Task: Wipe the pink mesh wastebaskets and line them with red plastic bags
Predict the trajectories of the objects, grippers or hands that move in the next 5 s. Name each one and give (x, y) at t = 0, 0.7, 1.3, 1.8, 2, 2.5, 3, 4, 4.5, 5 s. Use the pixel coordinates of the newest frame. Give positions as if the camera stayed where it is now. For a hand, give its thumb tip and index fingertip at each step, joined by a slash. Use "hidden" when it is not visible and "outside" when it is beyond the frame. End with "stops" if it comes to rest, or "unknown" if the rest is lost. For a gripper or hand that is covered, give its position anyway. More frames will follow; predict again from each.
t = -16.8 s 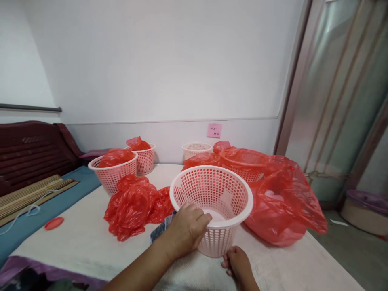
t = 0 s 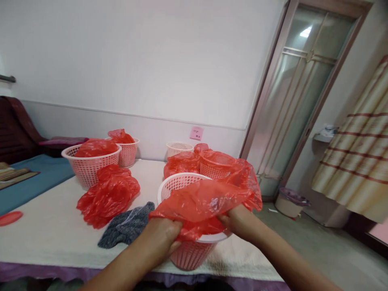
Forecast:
pink mesh wastebasket: (191, 224) (195, 225) (204, 213) (206, 215) (206, 218) (196, 223) (191, 222) (194, 224) stops
left hand: (181, 238)/(188, 225) (168, 228)/(171, 218) (163, 228)/(169, 213) (168, 226)/(170, 210) (168, 226)/(171, 209) (167, 227)/(172, 209) (167, 230)/(173, 214) (172, 228)/(177, 215) (173, 224)/(179, 219) (173, 211)/(171, 224)
right hand: (211, 206)/(206, 198) (214, 232)/(212, 232) (221, 224)/(214, 221) (218, 228)/(213, 225) (219, 226)/(213, 223) (220, 227)/(213, 223) (220, 229)/(212, 221) (224, 225)/(219, 212) (231, 232)/(225, 232) (240, 214)/(235, 216)

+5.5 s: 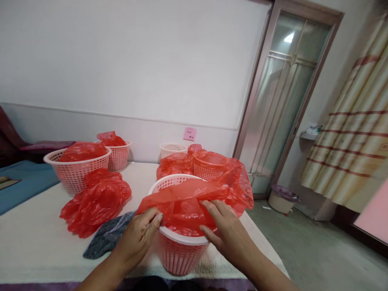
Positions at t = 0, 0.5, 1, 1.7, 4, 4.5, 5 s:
pink mesh wastebasket: (185, 227) (185, 227) (185, 227) (185, 227) (182, 231) (182, 234) (175, 233)
red plastic bag: (184, 207) (184, 207) (186, 212) (184, 212) (197, 239) (202, 245) (197, 244)
left hand: (162, 215)/(157, 229) (160, 226)/(166, 214) (151, 234)/(161, 224) (146, 216)/(146, 215) (173, 210)/(172, 193) unknown
right hand: (206, 224)/(200, 204) (216, 223)/(208, 220) (226, 246)/(217, 242) (231, 247)/(218, 235) (227, 219)/(225, 207) (226, 220)/(222, 204) (228, 227)/(222, 205)

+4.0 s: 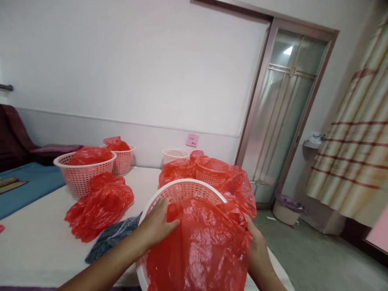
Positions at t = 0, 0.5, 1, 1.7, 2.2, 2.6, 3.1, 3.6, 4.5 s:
pink mesh wastebasket: (185, 237) (186, 239) (180, 238) (179, 236) (180, 240) (179, 240) (178, 241) (175, 239) (181, 237)
red plastic bag: (200, 245) (205, 251) (200, 250) (203, 249) (194, 241) (186, 235) (189, 236) (190, 236) (190, 232)
right hand: (230, 225)/(227, 214) (229, 226)/(225, 210) (230, 233)/(225, 211) (226, 225)/(222, 207) (229, 224)/(224, 208) (230, 226)/(224, 208) (226, 224)/(224, 206) (228, 225)/(228, 204) (227, 222)/(222, 203)

